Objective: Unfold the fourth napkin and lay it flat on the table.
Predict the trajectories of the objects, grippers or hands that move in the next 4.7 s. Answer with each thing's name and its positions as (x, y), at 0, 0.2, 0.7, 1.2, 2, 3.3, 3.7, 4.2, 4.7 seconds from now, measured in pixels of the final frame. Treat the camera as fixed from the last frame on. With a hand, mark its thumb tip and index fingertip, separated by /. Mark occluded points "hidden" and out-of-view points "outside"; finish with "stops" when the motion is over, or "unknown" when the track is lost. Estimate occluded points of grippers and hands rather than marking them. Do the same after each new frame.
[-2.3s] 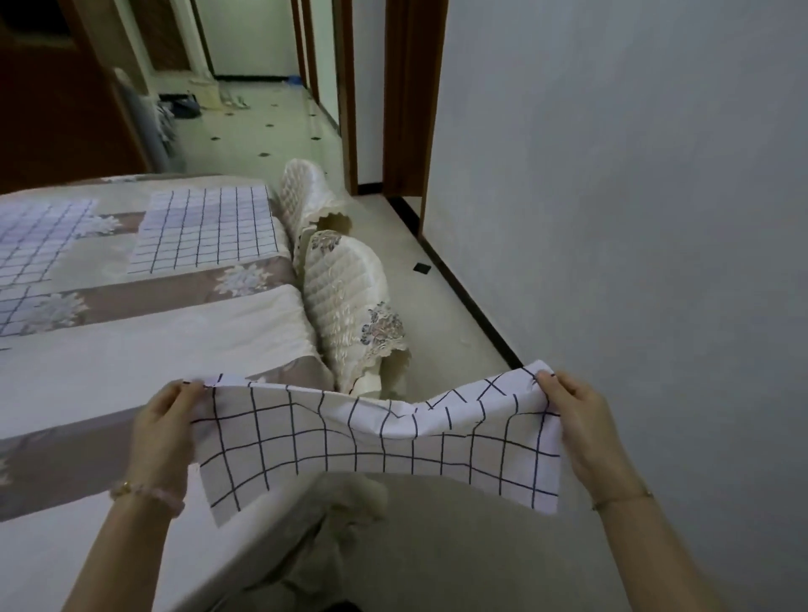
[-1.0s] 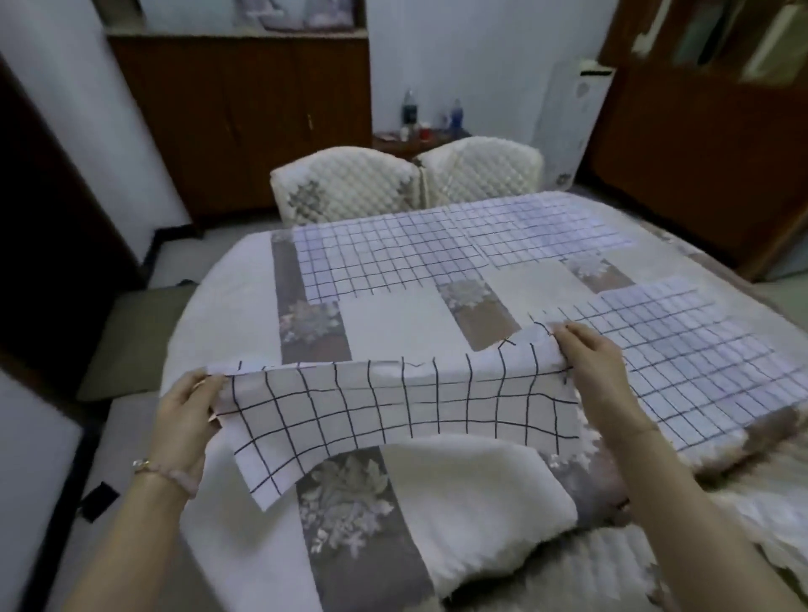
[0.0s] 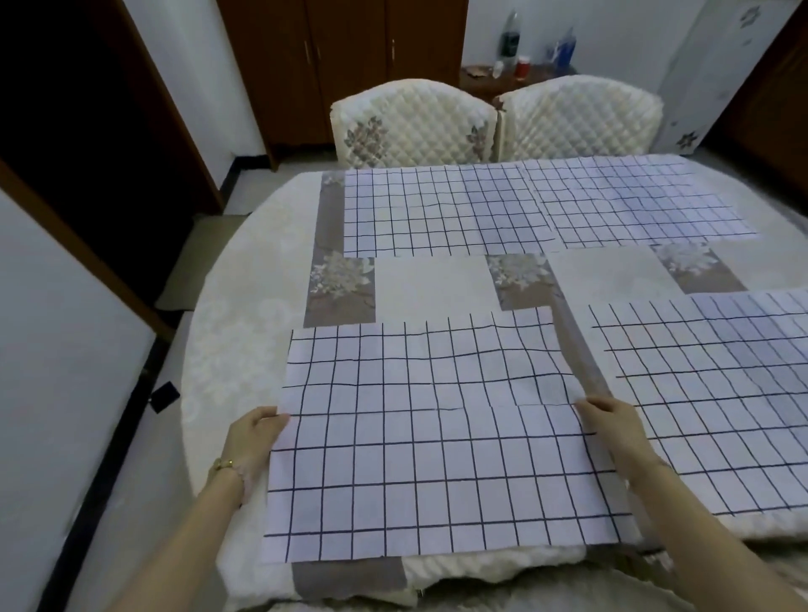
white grid-patterned napkin: (436, 435) (444, 423) (461, 421) (466, 431) (462, 424) stops
left hand: (288, 415)/(287, 413) (300, 403)/(298, 407) (324, 404)/(313, 413) (324, 409)/(315, 418) (404, 457)/(393, 423) (456, 485)/(451, 466) (415, 439)/(411, 419) (392, 425)/(381, 382) (363, 445)/(371, 420)
right hand: (577, 404)/(576, 417) (576, 390)/(578, 404) (595, 388)/(595, 392) (604, 402)/(606, 410) (516, 418)/(508, 402) (530, 371)/(528, 350) (530, 496)/(518, 468) (528, 495)/(518, 462) (529, 505)/(518, 478)

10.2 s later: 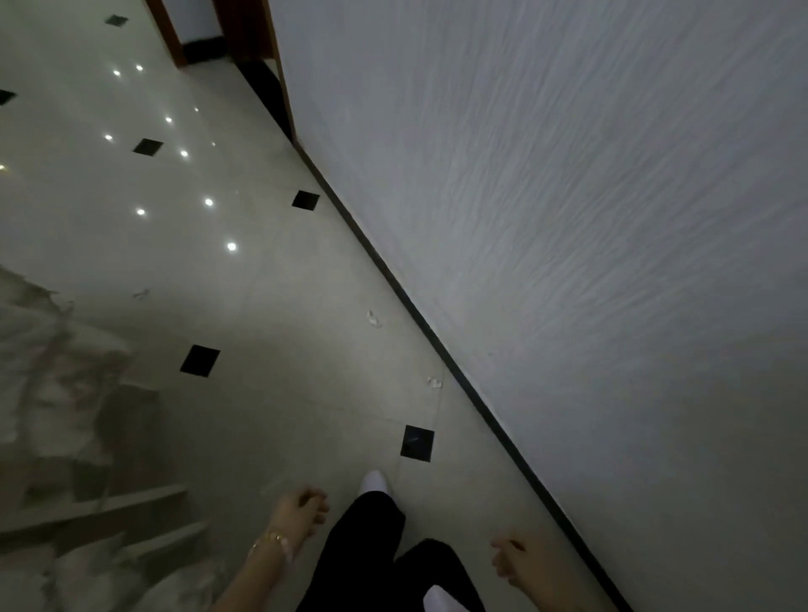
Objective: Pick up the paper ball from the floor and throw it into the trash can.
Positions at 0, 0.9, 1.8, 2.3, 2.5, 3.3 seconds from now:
crumpled white paper ball: (372, 318) (372, 318) (403, 330) (451, 363) (461, 421) outside
crumpled white paper ball: (434, 381) (427, 373) (468, 368) (588, 436) (636, 594) outside

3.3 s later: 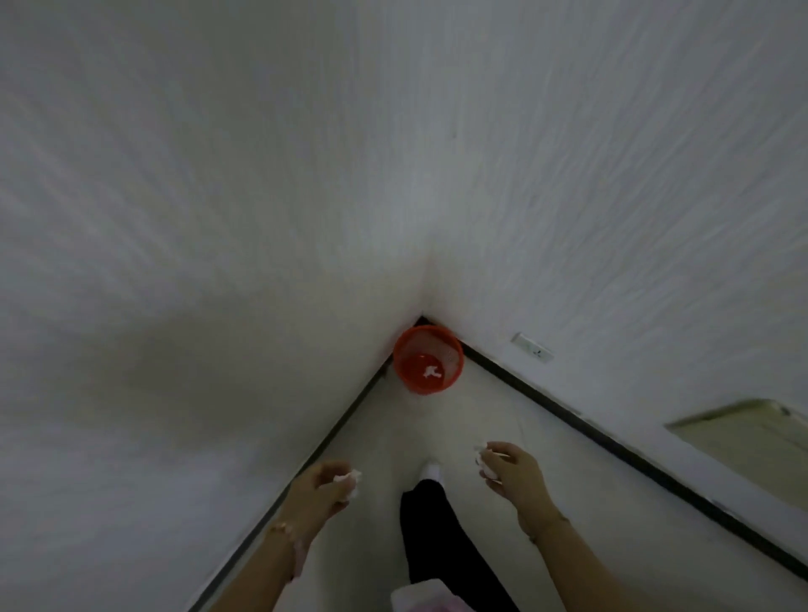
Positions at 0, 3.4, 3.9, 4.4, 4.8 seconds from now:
left hand: (357, 479)/(353, 473) outside outside unknown

